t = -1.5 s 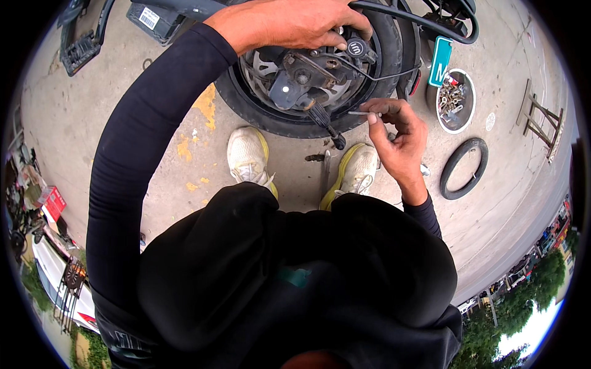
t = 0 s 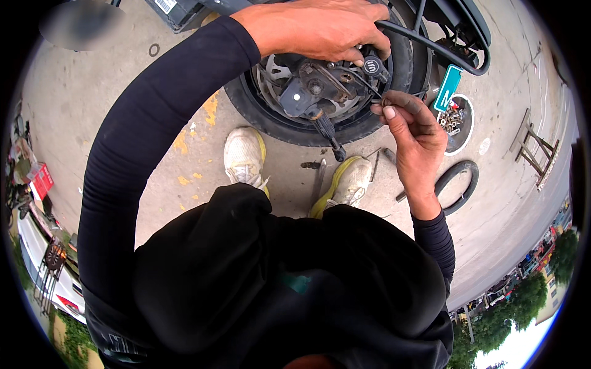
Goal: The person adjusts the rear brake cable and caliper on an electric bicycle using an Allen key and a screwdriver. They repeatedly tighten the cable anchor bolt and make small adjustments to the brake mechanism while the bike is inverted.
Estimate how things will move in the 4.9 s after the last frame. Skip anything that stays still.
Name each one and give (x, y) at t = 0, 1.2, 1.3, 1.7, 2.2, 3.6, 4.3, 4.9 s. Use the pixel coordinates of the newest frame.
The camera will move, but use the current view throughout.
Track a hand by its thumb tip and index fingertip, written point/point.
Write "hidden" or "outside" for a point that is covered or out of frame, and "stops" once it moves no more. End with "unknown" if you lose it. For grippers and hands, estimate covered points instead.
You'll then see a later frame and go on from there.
right hand: (383, 113)/(385, 97) (361, 99)/(352, 79) (362, 99)/(353, 79) (358, 95)/(353, 79) (358, 96)/(357, 74) (355, 95)/(343, 77) (355, 94)/(345, 79) (379, 94)/(379, 78)

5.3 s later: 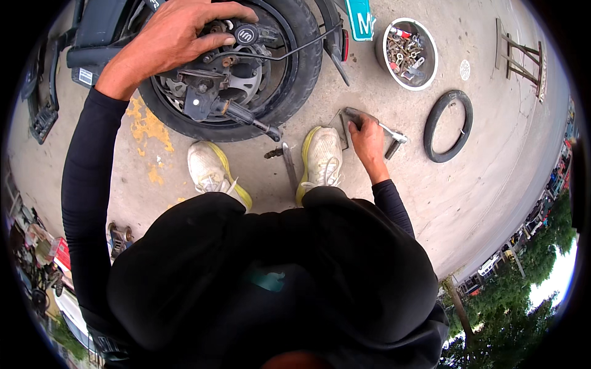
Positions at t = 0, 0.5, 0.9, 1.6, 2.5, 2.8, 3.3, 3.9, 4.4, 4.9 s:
L-shaped Allen key: (344, 133) (355, 137) (213, 92) (161, 121) (169, 95) (194, 89) (166, 84) (193, 77) (203, 73) (189, 77)
left hand: (233, 39)/(255, 14) (178, 67)/(193, 36) (191, 196)/(206, 126) (167, 148)/(160, 108) (176, 91)/(175, 91) (196, 104)/(188, 97) (140, 113)/(153, 84) (166, 77)/(182, 114) (177, 67)/(196, 94) (194, 70)/(196, 93)
right hand: (350, 123)/(355, 122) (353, 147)/(359, 145) (206, 115)/(193, 135) (194, 87)/(176, 120) (193, 76)/(171, 106) (201, 98)/(193, 120) (192, 108)/(186, 78) (233, 99)/(230, 77) (255, 64)/(259, 47) (260, 64)/(260, 50)

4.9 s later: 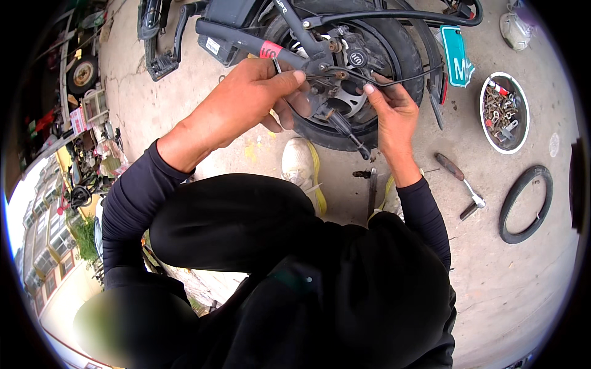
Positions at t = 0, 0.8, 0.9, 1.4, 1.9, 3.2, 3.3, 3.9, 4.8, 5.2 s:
L-shaped Allen key: (303, 76) (309, 75) (310, 77) (311, 75) (320, 72) (244, 83) (250, 90) (276, 126) (334, 161) (334, 194)
left hand: (308, 72)/(306, 91) (306, 86)/(297, 84) (302, 87)/(297, 94) (308, 77)/(287, 91) (310, 79)/(297, 66) (231, 84)/(235, 78) (233, 88)/(237, 83) (261, 106)/(275, 112) (330, 168)/(332, 147) (330, 188)/(346, 180)
right hand: (367, 86)/(370, 73) (368, 90)/(364, 72) (368, 92)/(365, 73) (372, 98)/(369, 94) (376, 114)/(376, 111) (358, 81)/(352, 73) (359, 82)/(354, 73) (377, 2)/outside (334, 159)/(333, 158) (341, 188)/(339, 191)

